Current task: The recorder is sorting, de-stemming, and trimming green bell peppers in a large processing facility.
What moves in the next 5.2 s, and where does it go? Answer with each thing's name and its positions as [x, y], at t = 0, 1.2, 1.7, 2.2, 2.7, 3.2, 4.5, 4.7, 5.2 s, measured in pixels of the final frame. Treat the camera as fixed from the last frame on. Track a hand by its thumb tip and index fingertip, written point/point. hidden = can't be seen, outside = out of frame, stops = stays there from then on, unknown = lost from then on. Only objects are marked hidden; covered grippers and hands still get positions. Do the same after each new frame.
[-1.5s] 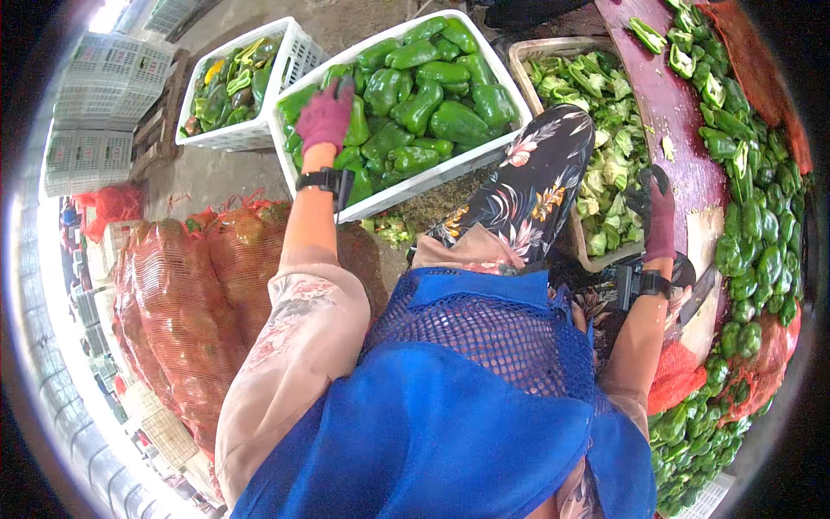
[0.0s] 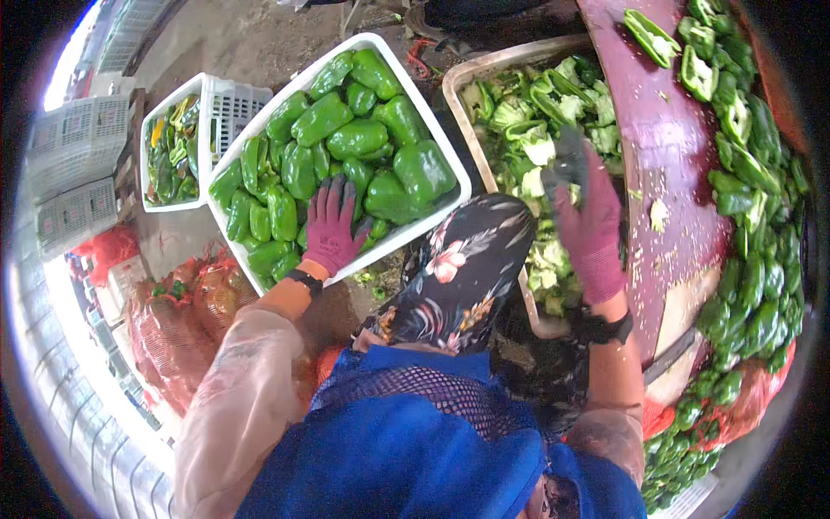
white plastic crate of whole green bell peppers: [337, 158] [337, 158] [337, 158] [337, 158] [337, 158] [337, 158] [351, 187] [349, 180] [381, 180]
left hand: [365, 222]/[349, 184] [326, 110]/[302, 90] [314, 120]/[291, 99] [297, 181]/[276, 162] [292, 175]/[268, 152] [267, 201]/[243, 180] [267, 241]/[270, 241] [271, 242]/[275, 244] [277, 250]/[280, 247]
right hand: [553, 178]/[579, 135] [389, 194]/[374, 147] [340, 115]/[326, 74] [336, 151]/[325, 105] [330, 143]/[319, 98] [435, 92]/[451, 71] [478, 105]/[480, 117] [469, 100]/[469, 114] [512, 117]/[507, 119]

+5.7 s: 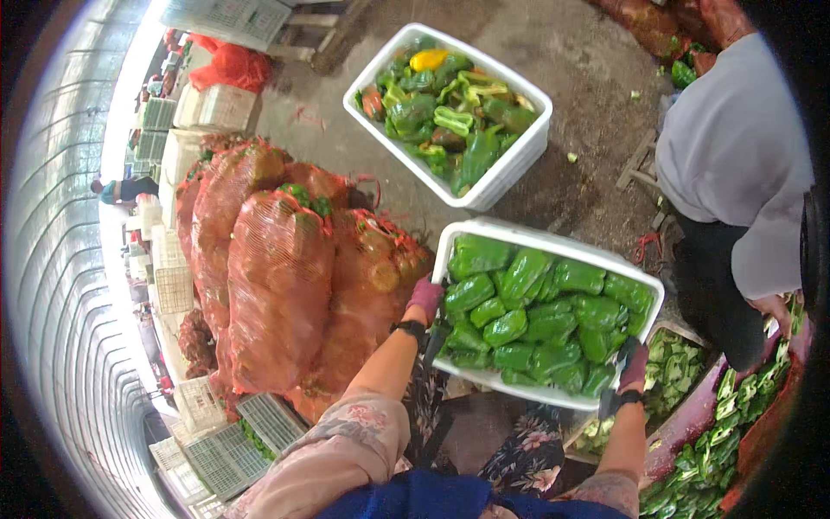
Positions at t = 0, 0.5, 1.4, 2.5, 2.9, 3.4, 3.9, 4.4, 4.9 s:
white plastic crate of whole green bell peppers: [542, 314] [487, 385] [272, 306] [180, 112] [161, 112] [169, 70] [212, 19] [244, 28] [277, 24]
left hand: [448, 287]/[451, 278] [341, 338]/[346, 317] [216, 297]/[220, 275] [156, 195]/[162, 181] [145, 197]/[151, 188] [144, 143]/[149, 135] [186, 61]/[193, 59] [226, 47]/[231, 48] [251, 44]/[258, 39]
right hand: [647, 345]/[642, 346] [633, 424]/[627, 428] [776, 289]/[746, 297] outside outside outside outside [275, 2]/[273, 9] [301, 6]/[299, 11]

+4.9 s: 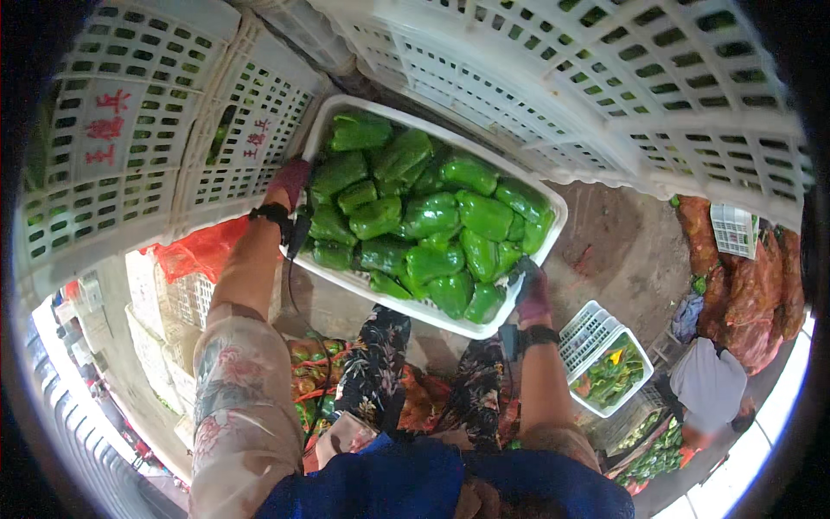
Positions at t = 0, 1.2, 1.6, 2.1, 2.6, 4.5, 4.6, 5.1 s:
white plastic crate of whole green bell peppers: [421, 218] [382, 207] [397, 201] [393, 197] [393, 199] [421, 197] [420, 203] [395, 190]
left hand: [295, 186]/[303, 171] [338, 290]/[340, 280] [359, 271]/[376, 263] [292, 264]/[302, 247] [288, 223]/[281, 217] [262, 233]/[269, 229] [269, 241]/[276, 232] [364, 302]/[361, 298]
right hand: [528, 261]/[518, 261] [511, 243]/[504, 243] [514, 251]/[509, 249] [514, 252]/[509, 252] [512, 245]/[503, 247] [486, 237]/[481, 242] [497, 240]/[491, 236] [501, 377]/[503, 370]

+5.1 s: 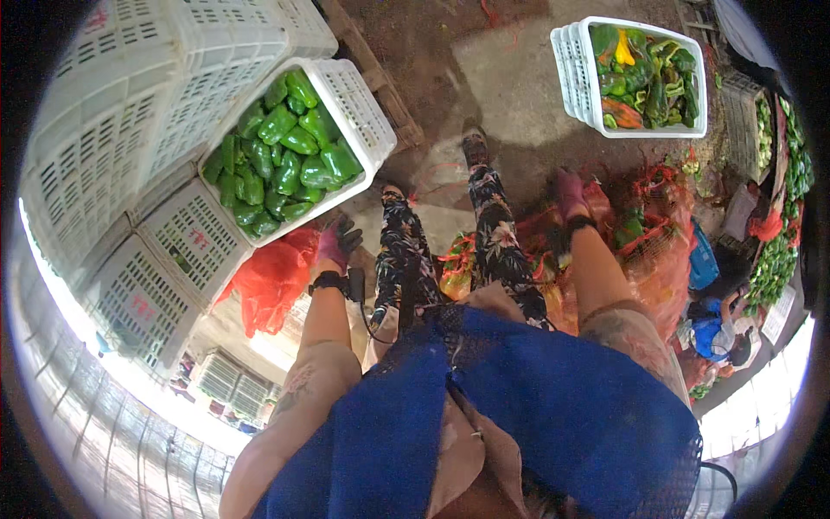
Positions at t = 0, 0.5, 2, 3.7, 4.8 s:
white plastic crate of whole green bell peppers: [288, 149] [288, 149] [309, 143] [288, 146] [288, 146]
left hand: [337, 218]/[346, 216] [320, 240]/[318, 228] [277, 220]/[276, 215] [329, 217]/[333, 213] [590, 157]/[582, 149]
right hand: [549, 179]/[549, 170] [438, 181]/[449, 159] [419, 158]/[425, 155] [508, 265]/[514, 261] [310, 244]/[308, 238]

